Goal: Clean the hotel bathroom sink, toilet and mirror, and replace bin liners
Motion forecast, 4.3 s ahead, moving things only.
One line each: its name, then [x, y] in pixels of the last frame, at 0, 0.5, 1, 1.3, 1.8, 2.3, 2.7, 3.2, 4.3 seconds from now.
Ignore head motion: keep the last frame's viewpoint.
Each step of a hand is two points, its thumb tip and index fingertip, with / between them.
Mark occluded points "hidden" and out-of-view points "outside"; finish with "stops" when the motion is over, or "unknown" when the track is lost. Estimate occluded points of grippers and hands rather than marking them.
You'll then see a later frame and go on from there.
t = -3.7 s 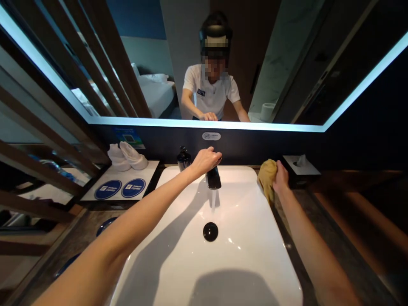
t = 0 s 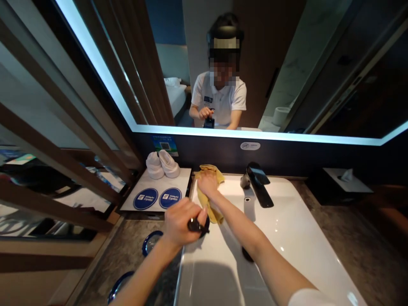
yellow cleaning cloth: [210, 189] [245, 214] [267, 203] [269, 168] [299, 225] [282, 228] [264, 184] [268, 187] [241, 225]
dark soap pump bottle: [200, 224] [214, 173] stops
black faucet lever: [258, 173] [258, 173] [258, 173] [258, 173] [255, 170] [250, 171] [251, 169] [255, 167] [258, 176]
left hand: [205, 207]/[199, 219] [223, 160]/[214, 163] [213, 237]/[213, 244] [208, 262]/[210, 268] [264, 176]/[262, 184] [239, 171]/[243, 183] [259, 182]/[269, 187] [256, 169]/[259, 181] outside
right hand: [203, 177]/[204, 174] [261, 194]/[259, 186] [259, 173]/[261, 177] [262, 155]/[259, 156] [288, 182]/[283, 179] [293, 197]/[293, 209] [264, 191]/[265, 195] [277, 181]/[274, 181] [245, 231]/[241, 222]

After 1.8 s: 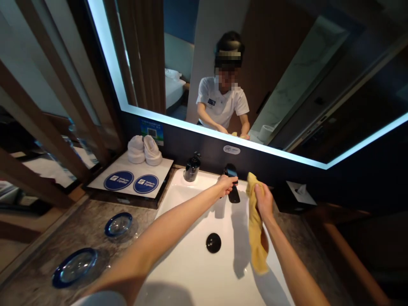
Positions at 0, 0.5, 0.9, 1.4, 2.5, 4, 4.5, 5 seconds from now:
yellow cleaning cloth: [256, 223] [242, 223] [235, 185] [238, 188] [210, 222] outside outside outside
blue drinking glass: [76, 268] [76, 268] [76, 268] [76, 268] [76, 268] [76, 268] [76, 268] [66, 285]
left hand: [236, 178]/[233, 184] [217, 171]/[218, 182] [232, 184]/[239, 188] [232, 172]/[232, 182] [141, 296]/outside unknown
right hand: [254, 186]/[252, 184] [255, 198]/[254, 208] [234, 190]/[234, 194] [246, 184]/[244, 184] [211, 228]/[210, 221] outside unknown

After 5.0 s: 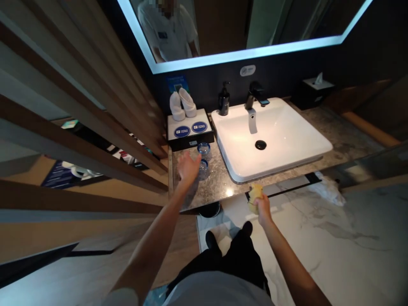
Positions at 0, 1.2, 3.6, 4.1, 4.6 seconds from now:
yellow cleaning cloth: [256, 197] [184, 131] [184, 152] [201, 148] [227, 135]
blue drinking glass: [200, 169] [179, 190] stops
left hand: [200, 156]/[190, 153] [170, 136]/[175, 141] unknown
right hand: [254, 202]/[255, 197] [171, 130]/[168, 126] [186, 150]/[185, 152] [190, 137]/[189, 139] [235, 124]/[233, 135]

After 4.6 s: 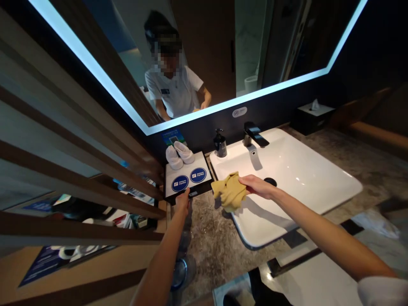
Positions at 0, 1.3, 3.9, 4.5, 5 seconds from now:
yellow cleaning cloth: [229, 191] hidden outside [350, 209] [242, 167]

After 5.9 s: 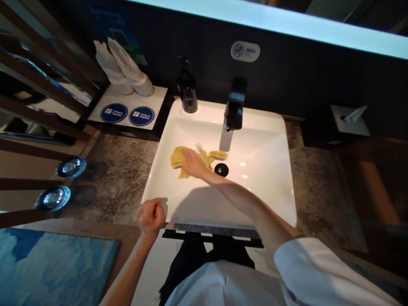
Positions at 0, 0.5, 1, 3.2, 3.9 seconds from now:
yellow cleaning cloth: [191, 161] [281, 186] [87, 300] [225, 164] [227, 154]
left hand: [157, 206]/[162, 204] [121, 237]/[128, 229] [101, 271]/[118, 245] [224, 143]/[229, 139] [231, 81]/[236, 82]
right hand: [186, 172]/[184, 159] [256, 194]/[260, 185] [76, 278]/[89, 276] [229, 157]/[227, 151] [228, 142]/[229, 136]

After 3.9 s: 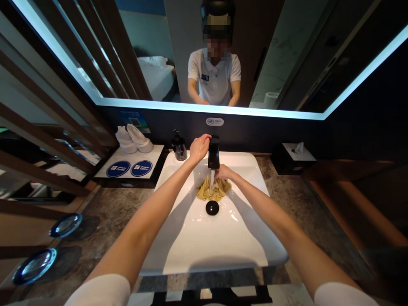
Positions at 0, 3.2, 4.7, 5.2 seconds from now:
yellow cleaning cloth: [213, 189] hidden [262, 193] [222, 147]
left hand: [207, 139]/[211, 139] [252, 233]/[248, 242] [213, 209]/[212, 207] unknown

